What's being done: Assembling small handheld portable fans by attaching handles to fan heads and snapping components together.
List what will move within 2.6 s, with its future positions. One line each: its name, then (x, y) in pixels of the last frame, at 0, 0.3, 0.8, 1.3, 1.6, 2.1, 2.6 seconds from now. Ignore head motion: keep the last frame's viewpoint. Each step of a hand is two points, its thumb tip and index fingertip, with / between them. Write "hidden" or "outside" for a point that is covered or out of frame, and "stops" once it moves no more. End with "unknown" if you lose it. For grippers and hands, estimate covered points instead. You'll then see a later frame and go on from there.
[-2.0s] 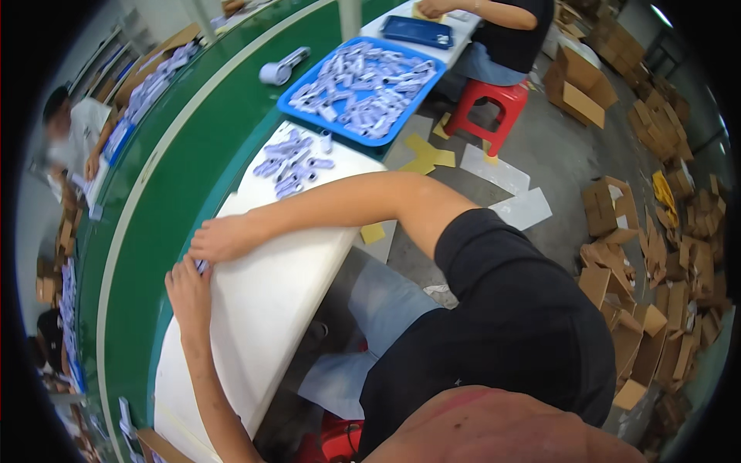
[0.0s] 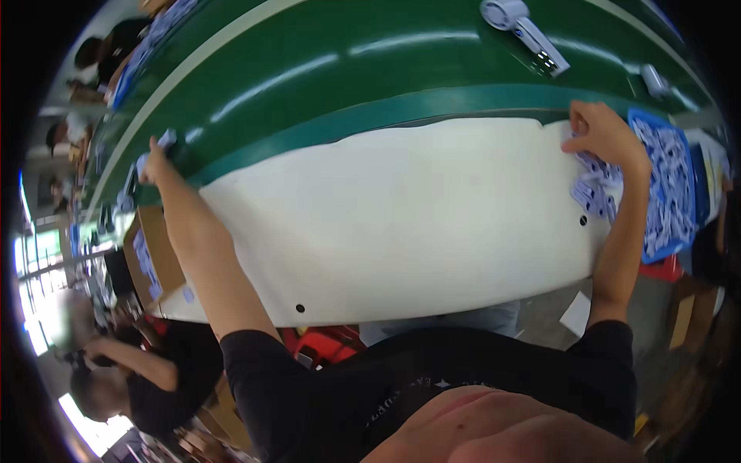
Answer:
lavender handheld fan: (157, 152) (113, 163) (395, 90) (422, 88) (418, 81) (432, 102) (441, 107)
small lavender handle cover: hidden (578, 122) (507, 146) (515, 153) (490, 135) (472, 115) (468, 118)
left hand: (101, 165)/(93, 213) (118, 142)/(126, 147) (367, 89)/(377, 54) (440, 109)/(405, 70) (414, 90)/(387, 67) (437, 112)/(408, 79) (453, 121)/(426, 87)
right hand: (559, 140)/(572, 125) (571, 115)/(575, 106) (491, 130)/(481, 124) (523, 154)/(507, 147) (493, 137)/(483, 118) (473, 128)/(472, 97) (472, 127)/(472, 97)

